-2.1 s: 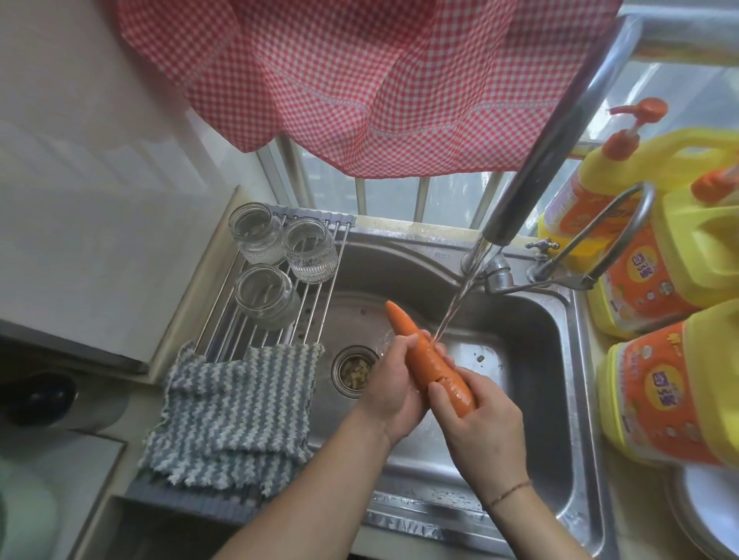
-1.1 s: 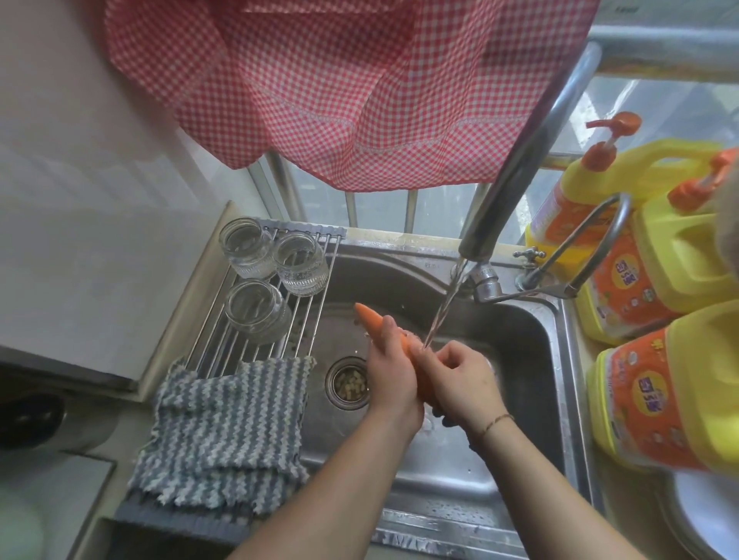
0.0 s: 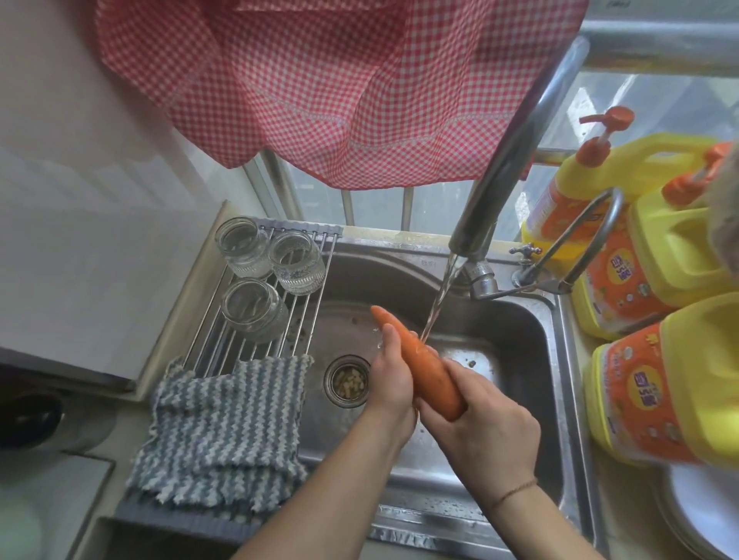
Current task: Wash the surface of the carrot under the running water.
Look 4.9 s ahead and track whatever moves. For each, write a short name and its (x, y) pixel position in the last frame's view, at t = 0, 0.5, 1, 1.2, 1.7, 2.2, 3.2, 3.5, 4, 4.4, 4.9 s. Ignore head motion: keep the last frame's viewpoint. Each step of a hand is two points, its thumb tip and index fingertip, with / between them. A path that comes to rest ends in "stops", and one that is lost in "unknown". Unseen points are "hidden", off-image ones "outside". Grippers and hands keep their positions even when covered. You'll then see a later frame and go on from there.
orange carrot: (420, 363) (420, 363) (423, 365) (420, 369) (420, 364) (399, 360) (419, 380) (423, 388) (405, 395) (414, 392) (412, 393)
left hand: (389, 327)/(420, 341) (410, 352)/(421, 332) (424, 366)/(423, 334) (431, 341)/(423, 345) (419, 339)/(391, 336) (420, 376)/(410, 363) (425, 407)/(417, 368) (435, 407)/(413, 360) (398, 350)/(430, 392) (409, 351)/(434, 388) (408, 356)/(429, 390)
right hand: (417, 393)/(438, 357) (415, 398)/(441, 361) (420, 400)/(445, 367) (418, 398)/(430, 394) (424, 390)/(437, 372) (395, 353)/(417, 306) (409, 338)/(422, 348) (447, 317)/(423, 339) (401, 346)/(402, 330) (422, 348)/(406, 325) (419, 353)/(402, 334)

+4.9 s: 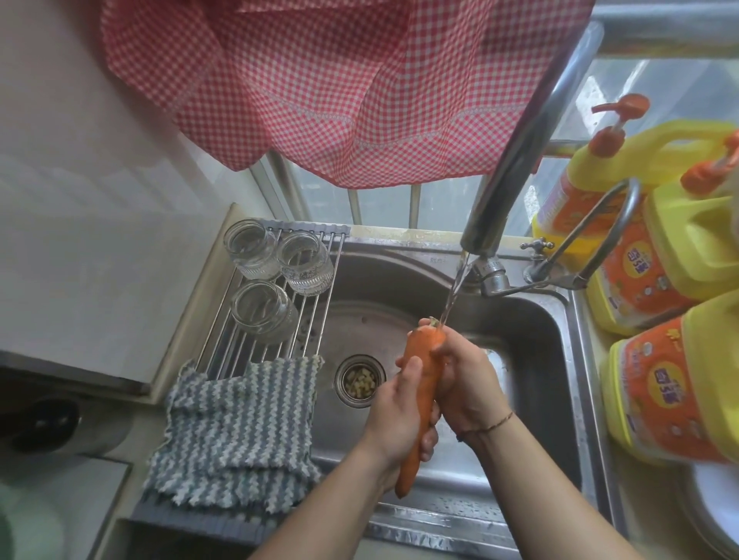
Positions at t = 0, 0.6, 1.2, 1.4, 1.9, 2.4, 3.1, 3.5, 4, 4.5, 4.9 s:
orange carrot: (424, 393) (421, 387) (413, 375) (413, 375) (415, 377) (419, 380) (418, 381) (418, 384) (421, 380) (430, 382) (430, 370)
left hand: (420, 356)/(441, 389) (429, 365)/(430, 396) (432, 366)/(430, 384) (436, 368)/(430, 378) (438, 374)/(431, 369) (444, 381)/(426, 376) (444, 381)/(420, 374) (442, 384)/(416, 367) (448, 384)/(415, 345) (457, 401)/(433, 407) (443, 381)/(418, 364)
right hand: (430, 352)/(412, 333) (425, 347)/(415, 332) (423, 345)/(411, 328) (427, 349)/(413, 329) (425, 348)/(412, 332) (424, 347)/(415, 336) (427, 349)/(417, 334) (424, 344)/(417, 336) (429, 356)/(424, 329) (453, 321)/(437, 339) (428, 322)/(440, 326)

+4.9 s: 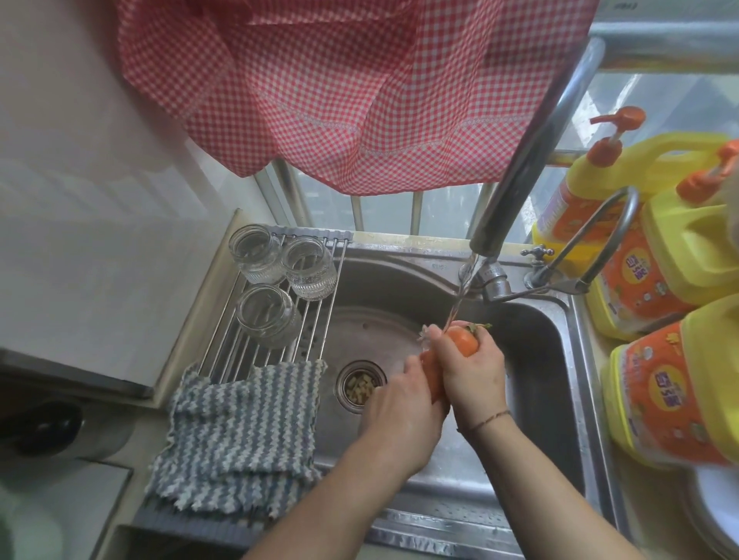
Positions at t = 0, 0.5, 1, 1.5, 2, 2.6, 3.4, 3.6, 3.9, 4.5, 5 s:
orange carrot: (434, 374) (439, 368) (428, 357) (432, 353) (433, 356) (433, 366) (436, 359) (431, 355) (431, 357) (424, 361) (421, 350)
left hand: (447, 384)/(422, 368) (449, 368)/(452, 376) (444, 364)/(441, 358) (459, 350)/(442, 339) (448, 361)/(449, 365) (446, 369)/(449, 375) (459, 365)/(447, 349) (451, 362)/(443, 354) (461, 362)/(443, 343) (443, 368)/(430, 338) (438, 359)/(424, 325)
right hand: (432, 326)/(444, 330) (486, 289)/(443, 308) (439, 350)/(442, 299) (437, 348)/(438, 298) (443, 335)/(444, 304) (440, 344)/(442, 314) (444, 342)/(449, 300) (437, 342)/(442, 299) (438, 338)/(443, 297) (441, 337)/(440, 311) (440, 349)/(439, 316)

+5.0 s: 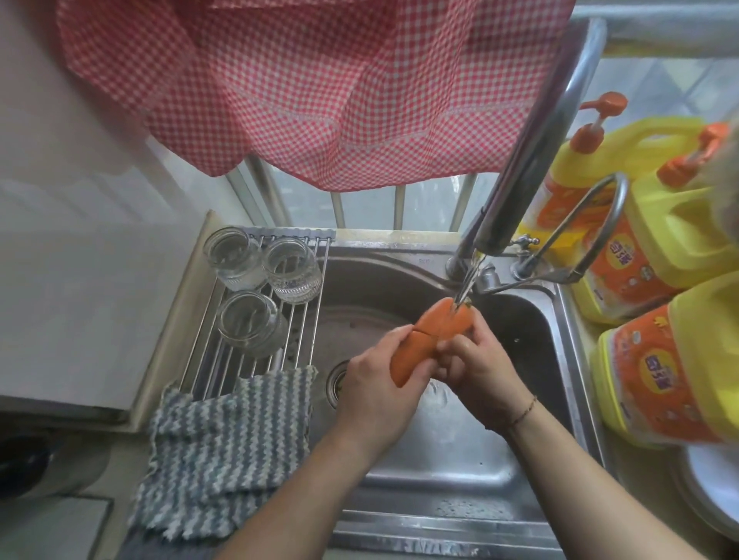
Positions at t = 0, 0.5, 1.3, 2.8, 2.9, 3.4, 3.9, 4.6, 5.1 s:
orange carrot: (416, 350) (418, 355) (420, 363) (414, 357) (418, 357) (415, 364) (420, 358) (418, 367) (420, 365)
left hand: (434, 359)/(417, 324) (432, 364)/(412, 326) (431, 370)/(439, 363) (440, 374)/(416, 330) (448, 367)/(423, 327) (440, 384)/(427, 343) (438, 364)/(422, 323) (423, 344)/(428, 365) (424, 377)/(433, 356)
right hand: (436, 348)/(432, 313) (419, 340)/(426, 325) (436, 349)/(431, 325) (441, 353)/(445, 322) (442, 361)/(443, 326) (432, 371)/(432, 334) (441, 359)/(442, 329) (441, 372)/(434, 338) (449, 350)/(441, 330)

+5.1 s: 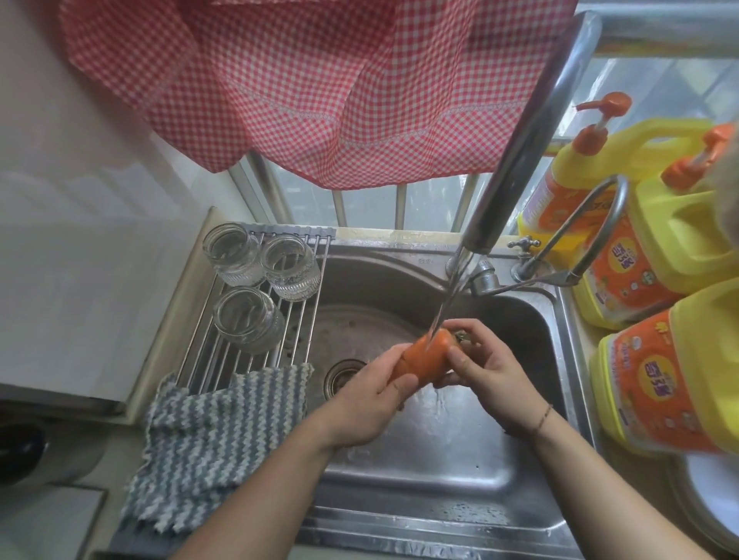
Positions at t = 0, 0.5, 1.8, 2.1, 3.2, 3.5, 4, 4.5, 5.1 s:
orange carrot: (415, 365) (413, 380) (458, 370) (464, 387) (447, 412) (456, 416) (451, 416) (456, 420) (452, 421)
left hand: (418, 377)/(428, 356) (431, 344)/(435, 376) (381, 350)/(404, 349) (388, 348)/(397, 338) (419, 353)/(421, 349) (428, 348)/(432, 352) (416, 357)/(427, 349) (421, 367)/(431, 349) (401, 343)/(420, 348)
right hand: (443, 350)/(436, 330) (448, 351)/(439, 325) (510, 352)/(509, 378) (495, 381)/(511, 421) (453, 455)/(458, 439) (473, 455)/(464, 442) (476, 453)/(468, 461) (428, 368)/(435, 365) (478, 369)/(505, 379)

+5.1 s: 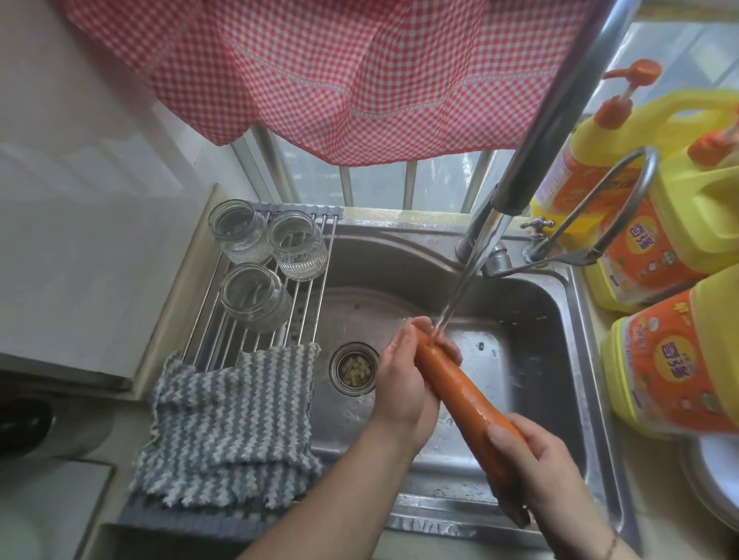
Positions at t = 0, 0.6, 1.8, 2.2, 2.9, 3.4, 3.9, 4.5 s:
orange carrot: (464, 401) (489, 410) (458, 406) (435, 380) (418, 358) (408, 337) (408, 351) (400, 354)
left hand: (412, 323)/(432, 328) (426, 345)/(427, 348) (384, 351)/(399, 361) (435, 348)/(455, 361) (395, 338)/(456, 345) (406, 335)/(431, 332) (386, 343)/(434, 344) (376, 342)/(423, 346)
right hand: (491, 349)/(519, 358) (505, 463)/(521, 411) (476, 440)/(492, 404) (455, 417)/(445, 365) (436, 367)/(436, 346) (413, 324)/(429, 343) (433, 329)/(436, 354) (420, 342)/(424, 360)

